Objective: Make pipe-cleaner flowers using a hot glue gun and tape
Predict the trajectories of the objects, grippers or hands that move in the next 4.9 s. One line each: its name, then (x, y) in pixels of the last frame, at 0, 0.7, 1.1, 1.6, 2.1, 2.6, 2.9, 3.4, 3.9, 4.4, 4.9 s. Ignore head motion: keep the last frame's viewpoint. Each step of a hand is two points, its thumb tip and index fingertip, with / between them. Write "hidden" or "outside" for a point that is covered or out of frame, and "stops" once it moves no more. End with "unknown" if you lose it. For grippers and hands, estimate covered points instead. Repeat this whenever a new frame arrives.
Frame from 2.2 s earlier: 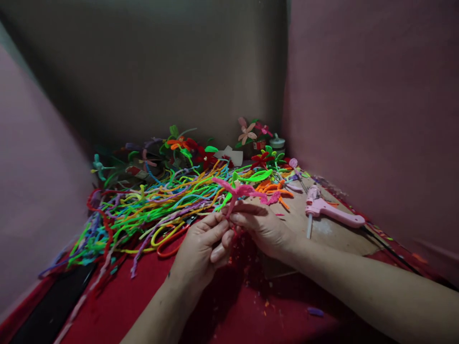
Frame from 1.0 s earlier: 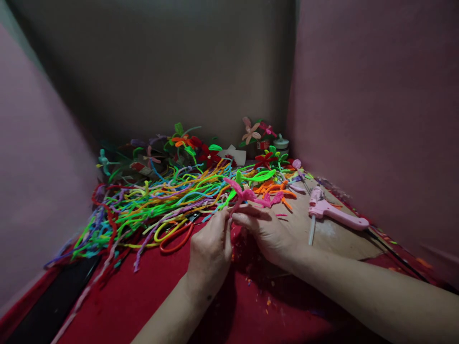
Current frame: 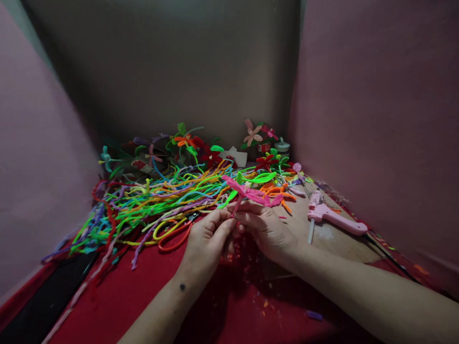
left hand: (238, 221)/(238, 227) (231, 224)/(235, 218) (230, 223)/(238, 216) (234, 219)/(236, 223) (236, 215)/(235, 233) (234, 222)/(238, 220) (233, 220)/(236, 222) (234, 215)/(232, 224) (236, 217)/(236, 230) (229, 225)/(237, 216) (237, 218)/(234, 226)

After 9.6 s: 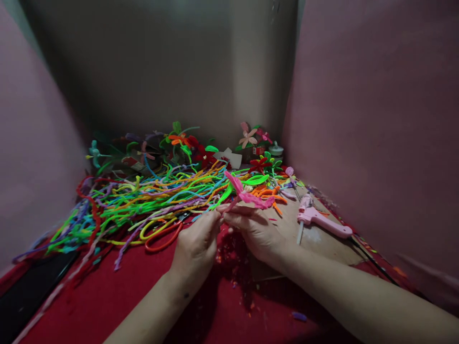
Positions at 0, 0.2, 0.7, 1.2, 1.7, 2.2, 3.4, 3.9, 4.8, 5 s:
pink pipe-cleaner flower: (241, 195) (236, 191) (237, 190) (241, 196) (238, 190) (242, 197) (243, 191) (238, 189) (273, 160) (268, 162)
left hand: (222, 225)/(229, 221) (222, 221)/(226, 225) (227, 219)/(224, 230) (221, 224)/(228, 220) (226, 220)/(225, 226) (224, 224)/(230, 222) (230, 223)/(228, 227) (228, 221)/(228, 225) (214, 202)/(215, 206) (220, 203)/(220, 205)
right hand: (227, 218)/(225, 213) (226, 217)/(220, 213) (226, 220)/(223, 213) (227, 217)/(226, 213) (225, 217)/(219, 214) (227, 216)/(222, 214) (229, 213)/(221, 211) (227, 216)/(214, 209) (258, 179)/(253, 176) (254, 186)/(248, 181)

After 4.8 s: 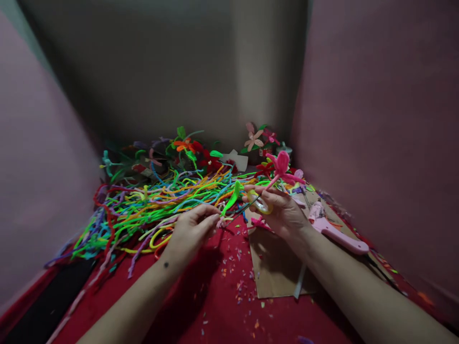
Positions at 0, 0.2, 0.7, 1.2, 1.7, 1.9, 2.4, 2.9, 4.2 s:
pink pipe-cleaner flower: (280, 173) (274, 175) (264, 183) (261, 187) (254, 188) (254, 190) (253, 193) (251, 192) (246, 191)
green pipe-cleaner leaf: (234, 196) (235, 194) (219, 182) (238, 184) (239, 189) (242, 193) (242, 193) (241, 194) (247, 203)
small tape roll: (261, 203) (255, 207) (252, 213) hidden hidden hidden hidden hidden hidden
left hand: (219, 215)/(220, 218) (226, 211)/(225, 214) (218, 203)/(214, 212) (240, 211)/(239, 218) (241, 214)/(238, 217) (240, 219)/(240, 220) (238, 225)/(241, 222) (235, 224)/(239, 223) (239, 224)/(240, 225)
right hand: (263, 194)/(258, 190) (259, 201)/(253, 195) (251, 210)/(245, 203) (246, 214)/(243, 206) (243, 216)/(238, 212) (243, 219)/(238, 213) (239, 220)/(234, 216) (237, 222)/(232, 215) (240, 227)/(231, 221)

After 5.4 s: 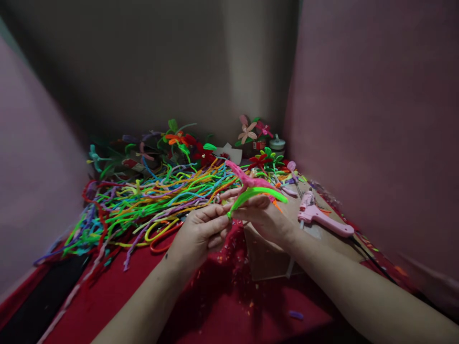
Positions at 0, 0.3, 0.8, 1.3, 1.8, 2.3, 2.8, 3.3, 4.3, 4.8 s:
pink pipe-cleaner flower: (246, 182) (245, 177) (250, 180) (248, 184) (246, 185) (246, 181) (246, 182) (246, 184) (237, 174) (235, 174)
green pipe-cleaner leaf: (255, 191) (248, 190) (239, 188) (238, 190) (236, 183) (236, 190) (246, 197) (242, 195) (246, 185) (242, 189)
left hand: (231, 217)/(230, 221) (234, 218)/(233, 220) (230, 214)/(226, 227) (234, 221)/(229, 233) (226, 219)/(232, 218) (232, 216)/(226, 230) (234, 219)/(235, 232) (227, 216)/(230, 219) (232, 213)/(234, 224) (230, 215)/(227, 229)

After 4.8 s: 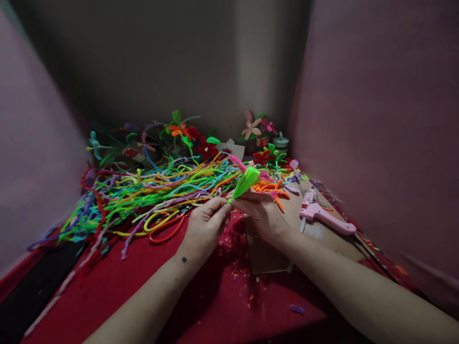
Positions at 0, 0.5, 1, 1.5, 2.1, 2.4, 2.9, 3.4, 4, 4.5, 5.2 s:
pink pipe-cleaner flower: (240, 165) (250, 170) (251, 171) (248, 168) (248, 171) (247, 169) (247, 168) (246, 167) (247, 168) (257, 168) (258, 173)
green pipe-cleaner leaf: (247, 181) (239, 171) (241, 172) (237, 174) (239, 182) (239, 183) (248, 181) (252, 180) (253, 181) (245, 172) (245, 172)

